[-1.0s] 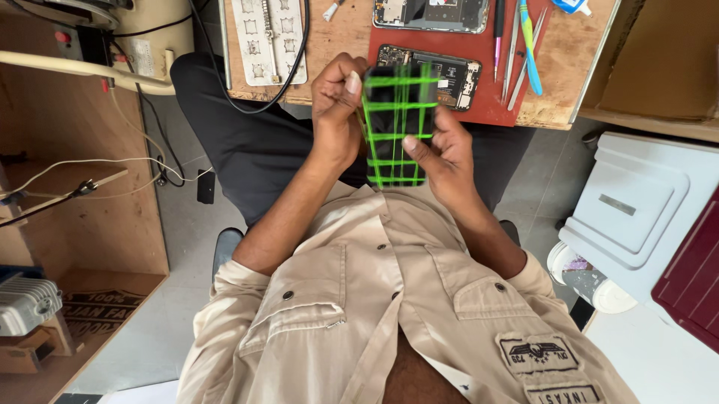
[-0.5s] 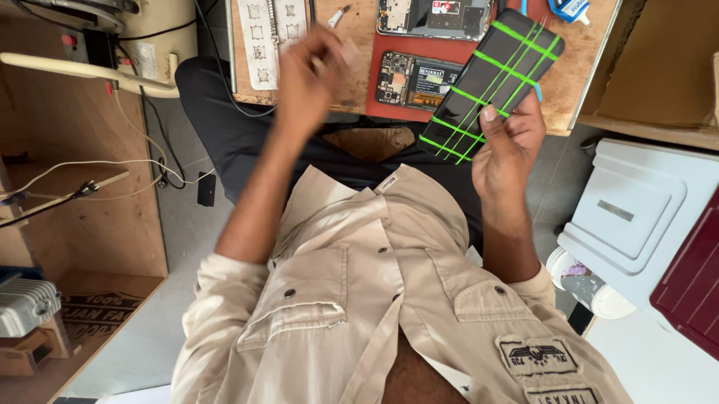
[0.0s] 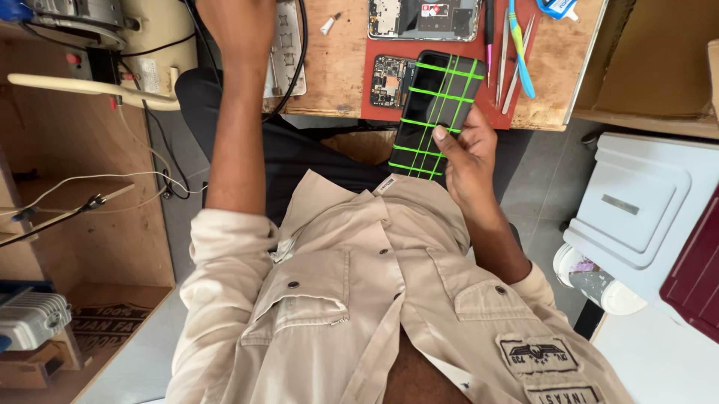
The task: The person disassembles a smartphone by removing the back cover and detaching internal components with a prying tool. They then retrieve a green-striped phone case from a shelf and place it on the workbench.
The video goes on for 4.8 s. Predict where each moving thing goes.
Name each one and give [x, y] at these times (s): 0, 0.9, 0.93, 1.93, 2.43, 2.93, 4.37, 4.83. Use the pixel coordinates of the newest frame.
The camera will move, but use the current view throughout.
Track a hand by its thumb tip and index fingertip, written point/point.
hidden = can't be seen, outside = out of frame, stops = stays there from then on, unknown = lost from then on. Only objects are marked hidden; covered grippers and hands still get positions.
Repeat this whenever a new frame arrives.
black smartphone with green bands: [436, 114] [390, 130] [390, 130] [533, 79] [451, 117] [381, 114] [328, 107] [366, 116]
green rubber band: [449, 71] [388, 92] [388, 92] [584, 37] [463, 73] [375, 95] [301, 80] [352, 78]
green rubber band: [442, 95] [389, 114] [389, 114] [557, 61] [456, 97] [379, 112] [319, 96] [361, 101]
left hand: outside [381, 108]/[385, 106] [381, 108]/[384, 104] [295, 35]/[296, 39] [295, 15]/[297, 10] [393, 121]/[397, 117] [311, 118]/[319, 100] [339, 91]/[334, 54]
right hand: [433, 128]/[439, 103] [396, 141]/[403, 107] [396, 141]/[403, 108] [526, 96]/[550, 73] [456, 129]/[466, 101] [405, 110]/[416, 74] [335, 168]/[352, 71] [361, 181]/[379, 99]

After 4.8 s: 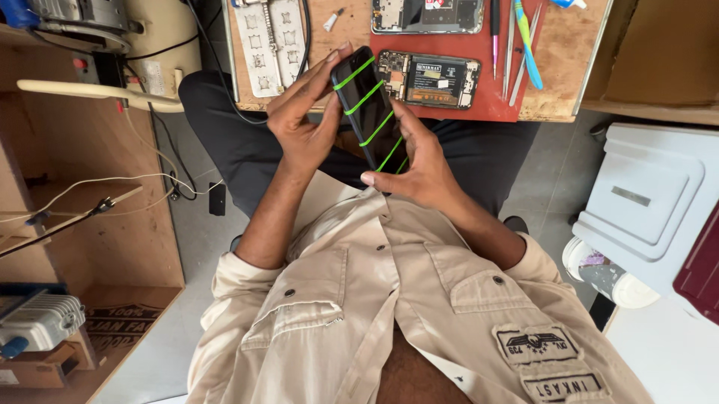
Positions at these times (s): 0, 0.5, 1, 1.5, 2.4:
black smartphone with green bands: [370, 112] [376, 137] [395, 123] [385, 115] [384, 133]
green rubber band: [354, 74] [269, 23] hidden hidden hidden
green rubber band: [364, 98] [363, 125] [386, 111] [379, 98] hidden
left hand: [342, 88]/[335, 51] [270, 34]/[275, 17] unknown
right hand: [366, 178]/[382, 95] [383, 195]/[391, 115] [394, 181]/[414, 104] [383, 173]/[394, 104] [389, 191]/[401, 114]

